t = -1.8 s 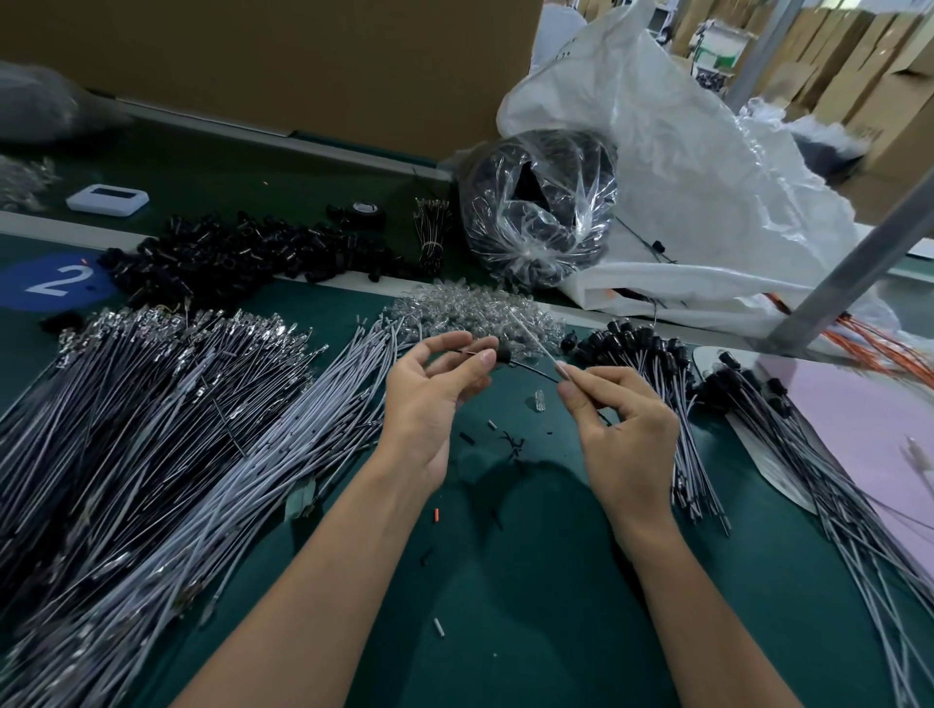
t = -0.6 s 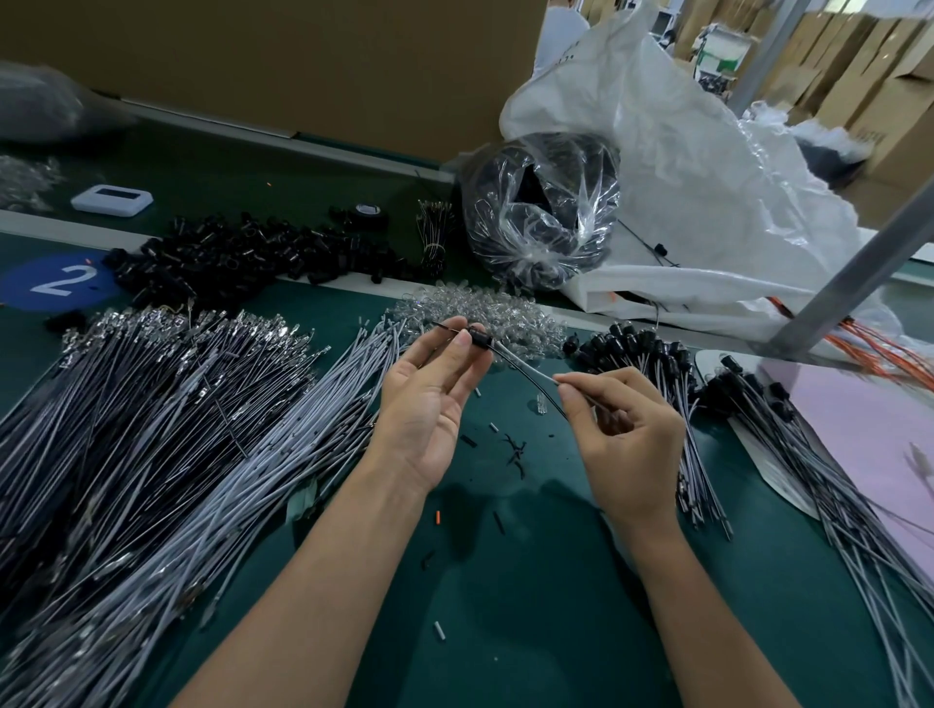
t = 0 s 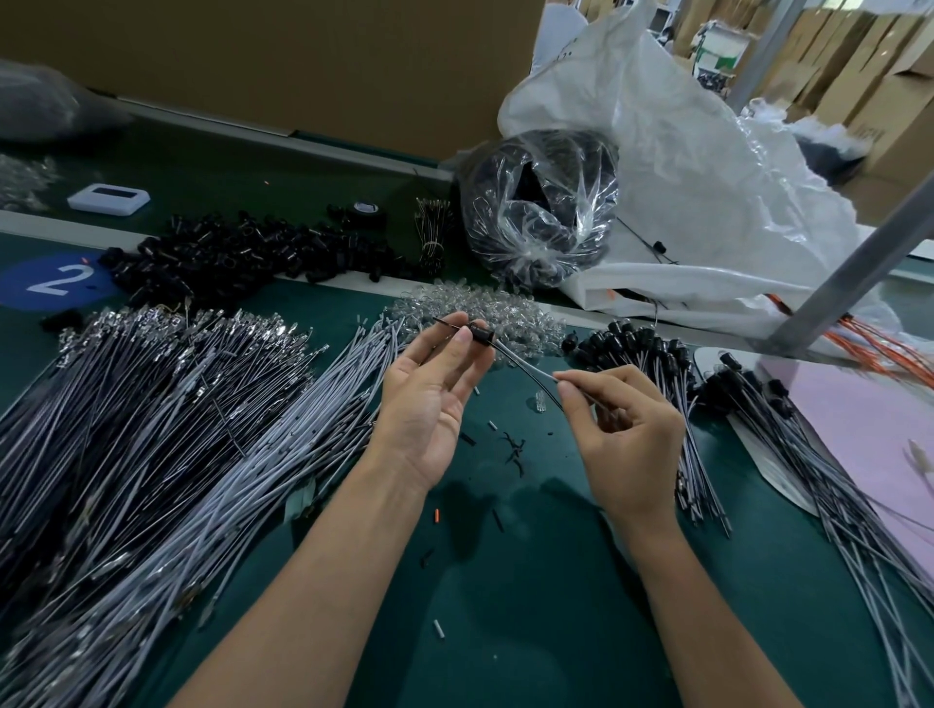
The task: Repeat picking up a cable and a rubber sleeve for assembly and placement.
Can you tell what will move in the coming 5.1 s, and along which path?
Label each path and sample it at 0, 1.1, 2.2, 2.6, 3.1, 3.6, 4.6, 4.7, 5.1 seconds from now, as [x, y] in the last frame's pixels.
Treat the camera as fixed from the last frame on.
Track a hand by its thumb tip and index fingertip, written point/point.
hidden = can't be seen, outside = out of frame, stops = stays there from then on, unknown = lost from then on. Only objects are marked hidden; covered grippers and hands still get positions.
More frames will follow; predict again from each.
black rubber sleeve: [480, 334] [538, 367] [542, 367] [545, 370] [546, 371] [538, 371] [532, 375] stops
light grey cable: [587, 396] [609, 409] [612, 414] [611, 418] [608, 426] [602, 427] stops
thin black cable: [537, 381] [586, 396] [589, 401] [591, 405] [589, 411] [587, 412] stops
left hand: [470, 335]/[468, 316] [527, 367]/[523, 346] [535, 369]/[524, 354] [534, 367]/[495, 327] [538, 364]/[494, 320] [553, 373]/[514, 334] [548, 382]/[538, 375] [549, 381]/[540, 370] [554, 388]/[550, 384]

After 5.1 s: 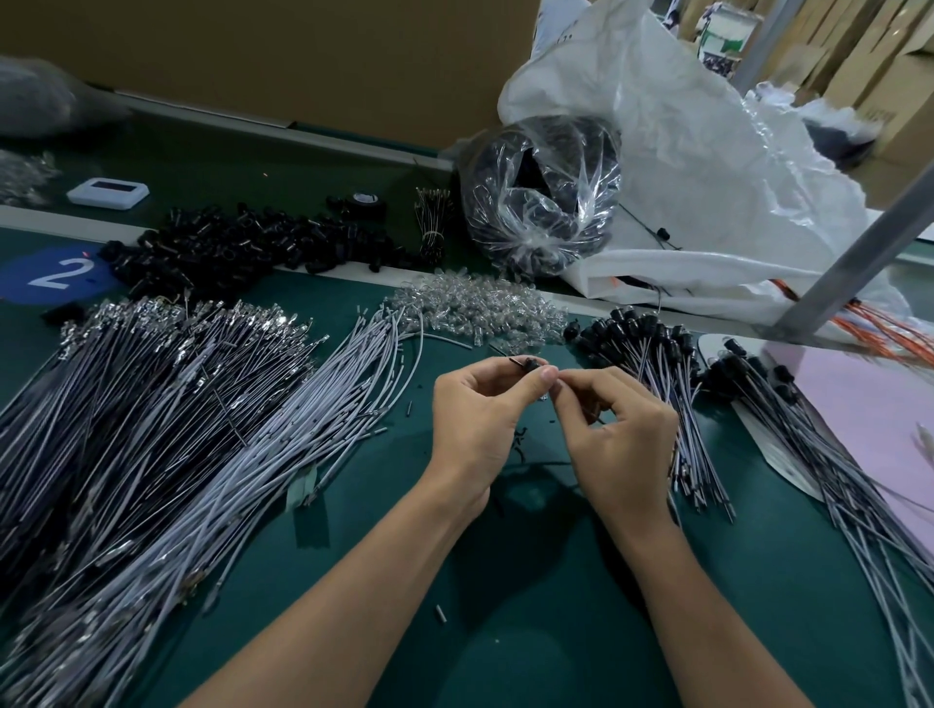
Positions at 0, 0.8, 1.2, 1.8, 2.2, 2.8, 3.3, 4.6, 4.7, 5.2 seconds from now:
black rubber sleeve: [534, 366] [531, 369] [534, 367] [546, 376] [545, 374] [547, 374] [567, 372] [584, 377] stops
light grey cable: [601, 416] [599, 417] [601, 412] [601, 416] [599, 416] [594, 413] [586, 390] [600, 388] [601, 388] [592, 384]
thin black cable: [587, 404] [584, 404] [587, 402] [591, 408] [590, 407] [585, 405] [582, 390] [596, 388] [597, 388] [569, 380]
left hand: [554, 375]/[551, 370] [551, 374]/[549, 371] [555, 371]/[551, 372] [549, 360]/[557, 348] [531, 348]/[533, 343] [539, 350]/[532, 351] [523, 347]/[528, 359] [515, 380]/[523, 333] [539, 382]/[541, 344] [522, 364]/[520, 363]
right hand: [560, 380]/[554, 381] [554, 383]/[549, 377] [556, 378]/[561, 359] [540, 384]/[548, 355] [539, 385]/[546, 370] [542, 381]/[541, 367] [564, 375]/[559, 358] [582, 384]/[576, 364] [577, 383]/[573, 364] [572, 384]/[569, 362]

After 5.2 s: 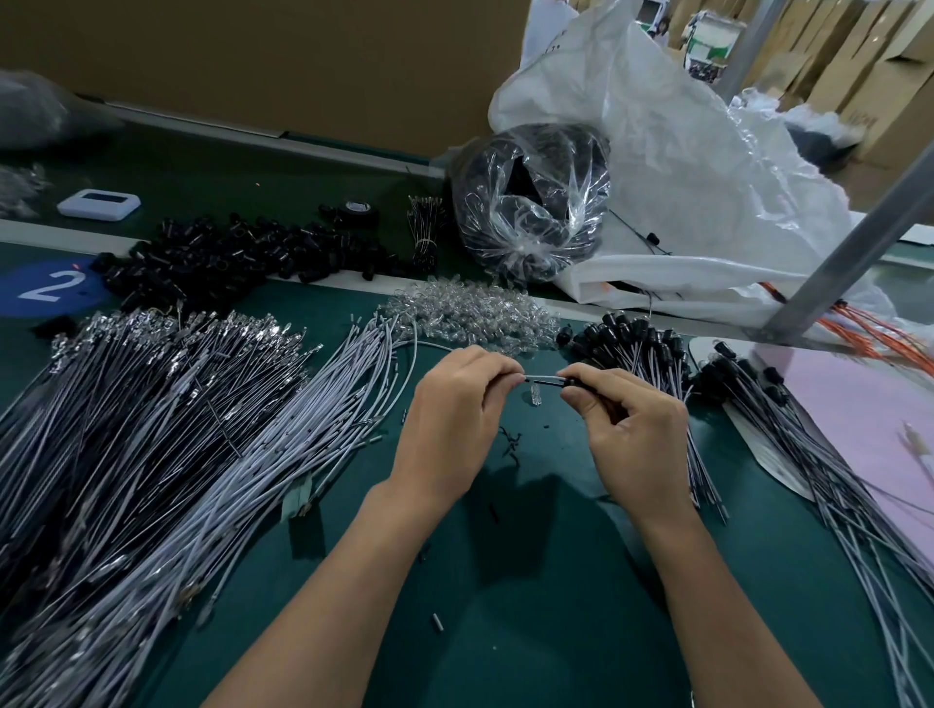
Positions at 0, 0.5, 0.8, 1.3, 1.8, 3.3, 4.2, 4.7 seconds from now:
black rubber sleeve: [574, 382] [573, 383] [569, 387] [565, 387] [563, 388] [548, 386] [538, 384] [533, 391]
light grey cable: [584, 388] [582, 388] [577, 391] [574, 392] [553, 386] [507, 360] [488, 339] [485, 349]
thin black cable: [562, 385] [558, 385] [554, 390] [551, 391] [545, 391] [499, 364] [504, 367] [497, 372]
left hand: [515, 370]/[513, 369] [512, 367]/[511, 376] [507, 365]/[503, 382] [503, 361]/[507, 392] [501, 357]/[487, 403] [424, 295]/[436, 297] [508, 347]/[510, 351] [484, 343]/[491, 350]
right hand: [564, 389]/[561, 367] [566, 389]/[562, 367] [561, 392]/[555, 371] [558, 393]/[552, 374] [554, 392]/[550, 373] [534, 389]/[535, 382] [527, 386]/[528, 379] [518, 396]/[521, 377]

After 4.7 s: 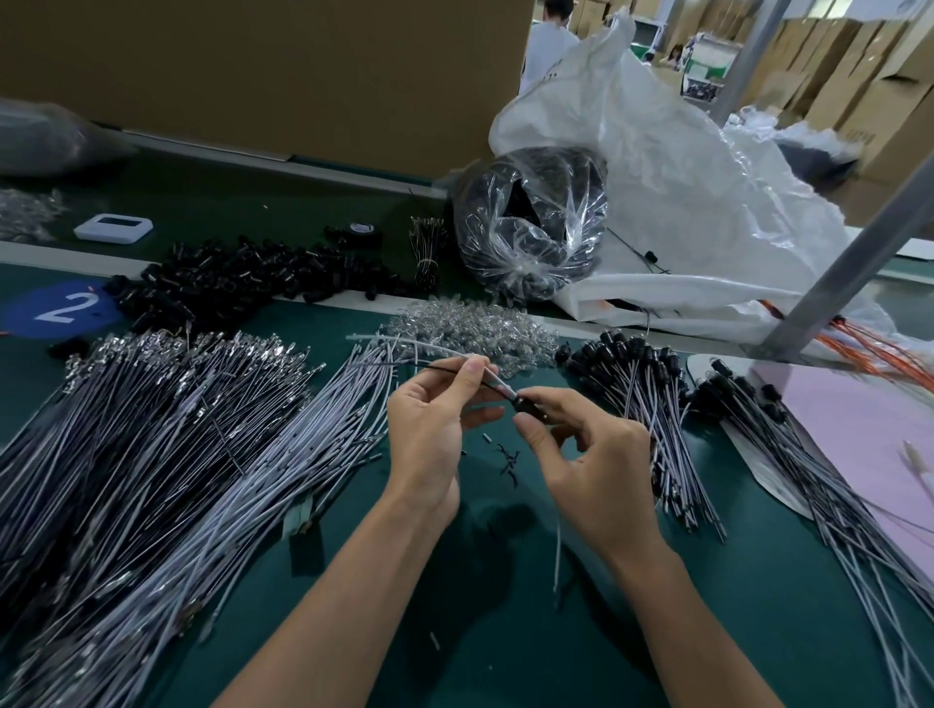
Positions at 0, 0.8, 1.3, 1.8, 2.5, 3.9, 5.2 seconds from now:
black rubber sleeve: [528, 409] [558, 429] [558, 420] [906, 260] [508, 358] [504, 381] [497, 383]
light grey cable: [482, 368] [455, 369] [421, 342] [735, 379] [559, 474] [561, 500] [577, 512]
thin black cable: [493, 390] [477, 389] [455, 387] [810, 351] [541, 439] [540, 468] [545, 459]
left hand: [481, 362]/[488, 369] [437, 351]/[447, 350] [365, 309]/[374, 308] [487, 388]/[498, 316] [519, 372]/[516, 353] [501, 352]/[499, 345] [483, 356]/[490, 341]
right hand: [514, 414]/[517, 395] [540, 411]/[547, 429] [536, 413]/[543, 419] [931, 250]/[872, 233] [503, 393]/[512, 352] [500, 402]/[493, 424] [503, 403]/[494, 417]

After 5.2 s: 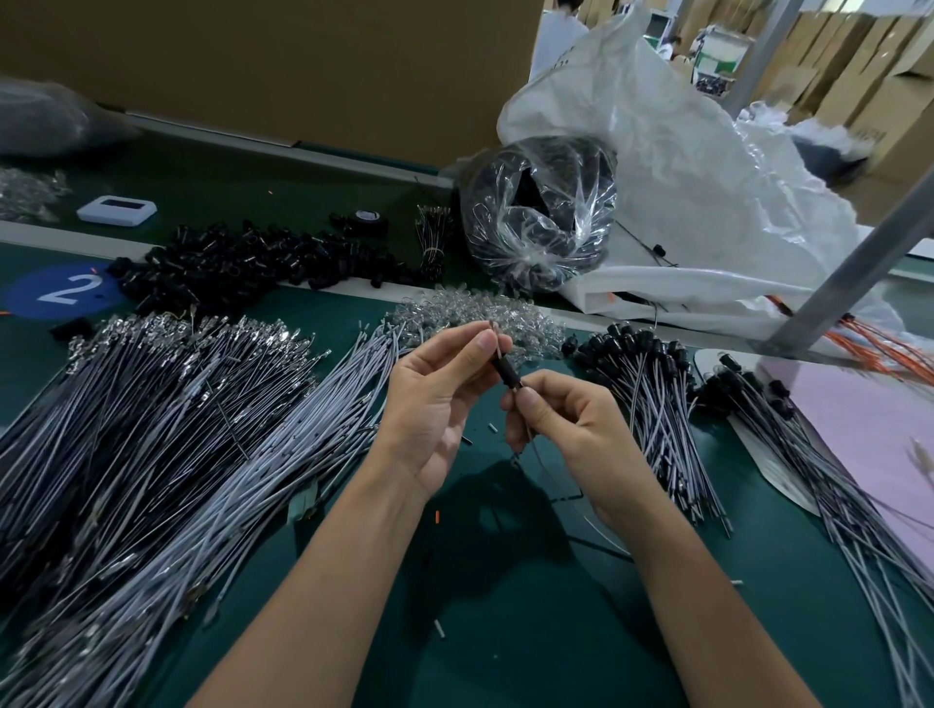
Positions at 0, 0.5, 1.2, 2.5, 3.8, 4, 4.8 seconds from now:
light grey cable: [587, 504] [596, 498] [587, 488] [587, 493] [629, 451] stops
thin black cable: [555, 450] [546, 429] [526, 446] [535, 444] [567, 425] stops
right hand: [512, 393]/[502, 407] [498, 399]/[519, 380] [514, 386]/[508, 380] [523, 389]/[507, 388] [540, 387]/[532, 403] stops

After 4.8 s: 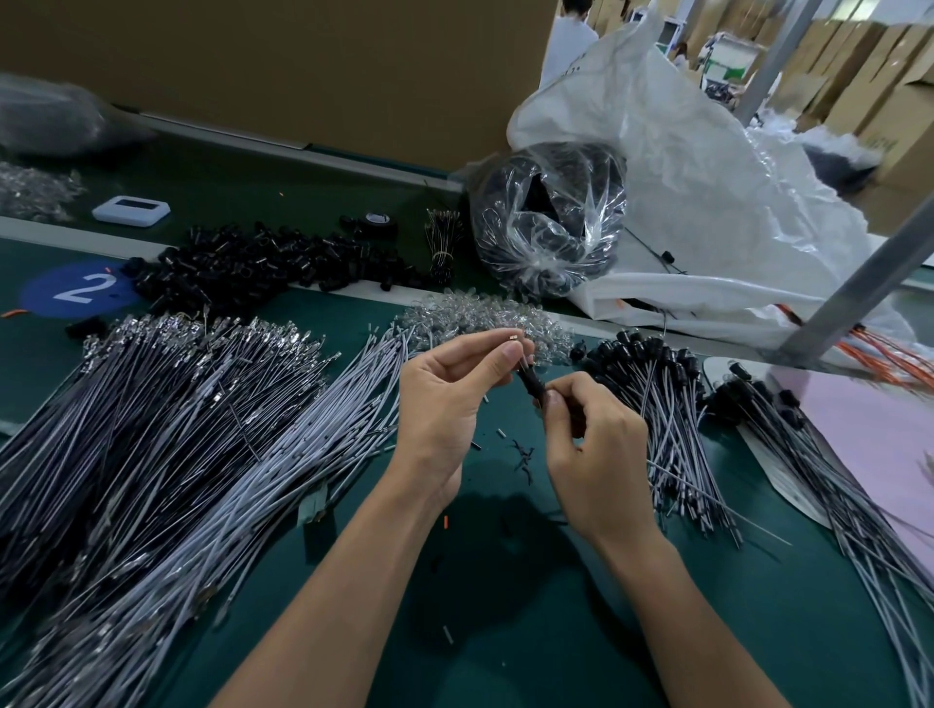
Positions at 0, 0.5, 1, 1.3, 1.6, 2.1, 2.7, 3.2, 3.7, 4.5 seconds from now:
black rubber sleeve: [531, 381] [521, 379] [531, 377] [537, 379] [542, 363] [541, 356] [543, 359] [533, 350] [432, 304] [534, 389]
light grey cable: [642, 460] [642, 465] [650, 483] [649, 483] [655, 485] [654, 487] [653, 489] [644, 489] [481, 455] [443, 530]
thin black cable: [579, 432] [574, 434] [581, 433] [580, 435] [587, 433] [588, 433] [588, 434] [577, 434] [450, 405] [456, 501]
left hand: [524, 350]/[527, 333] [512, 346]/[519, 337] [537, 360]/[534, 352] [536, 364]/[540, 354] [555, 376]/[542, 333] [557, 372]/[567, 353] [563, 381]/[565, 370] [552, 375]/[557, 367] [443, 316]/[469, 323] [534, 405]/[532, 391]
right hand: [550, 393]/[540, 406] [533, 393]/[529, 403] [532, 391]/[525, 385] [540, 390]/[531, 395] [543, 386]/[539, 394] [539, 388]/[537, 404] [542, 391]/[537, 401] [527, 400]/[531, 416] [498, 499]/[480, 518] [552, 372]/[561, 366]

